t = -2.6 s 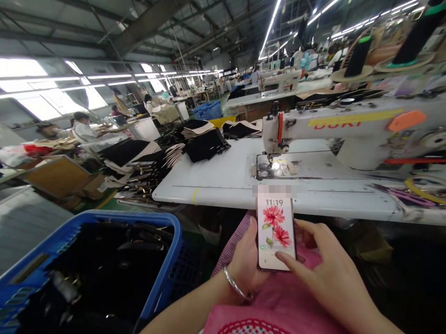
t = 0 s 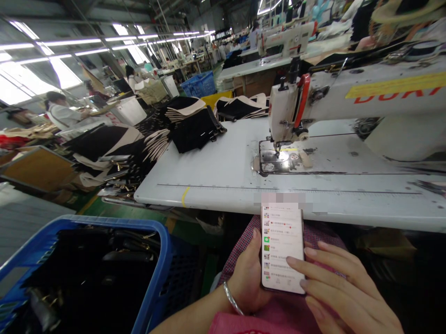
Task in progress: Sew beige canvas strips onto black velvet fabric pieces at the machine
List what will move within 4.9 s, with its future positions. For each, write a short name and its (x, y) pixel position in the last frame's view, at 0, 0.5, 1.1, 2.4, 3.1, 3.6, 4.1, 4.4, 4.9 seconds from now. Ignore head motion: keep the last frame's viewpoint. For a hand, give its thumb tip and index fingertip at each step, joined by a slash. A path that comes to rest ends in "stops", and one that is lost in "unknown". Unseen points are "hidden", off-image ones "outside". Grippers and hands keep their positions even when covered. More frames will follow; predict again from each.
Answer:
left hand: (257, 229)/(300, 236) (256, 228)/(301, 239) (256, 227)/(309, 242) (256, 226)/(304, 237) (257, 224)/(304, 235) (258, 224)/(302, 234) (258, 226)/(308, 239) (259, 225)/(305, 236) (261, 225)/(305, 237)
right hand: (311, 293)/(301, 292) (308, 293)/(299, 292) (316, 293)/(309, 293) (309, 314)/(304, 310) (314, 310)/(311, 312) (317, 310)/(312, 311) (321, 297)/(310, 297) (316, 294)/(309, 294) (304, 288)/(296, 289)

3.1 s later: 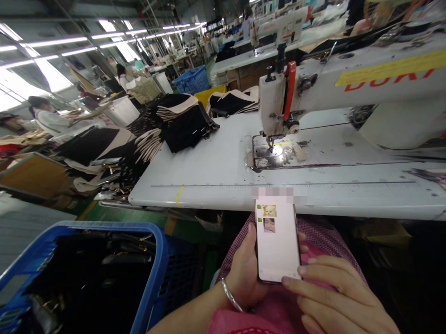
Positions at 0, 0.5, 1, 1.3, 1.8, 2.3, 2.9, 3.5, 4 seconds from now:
right hand: (304, 308)/(301, 309) (308, 307)/(302, 308) (311, 293)/(300, 294) (306, 290)/(299, 291) (294, 286)/(286, 287) (297, 286)/(289, 286) (301, 286)/(292, 289) (315, 285)/(307, 276) (316, 283)/(309, 276)

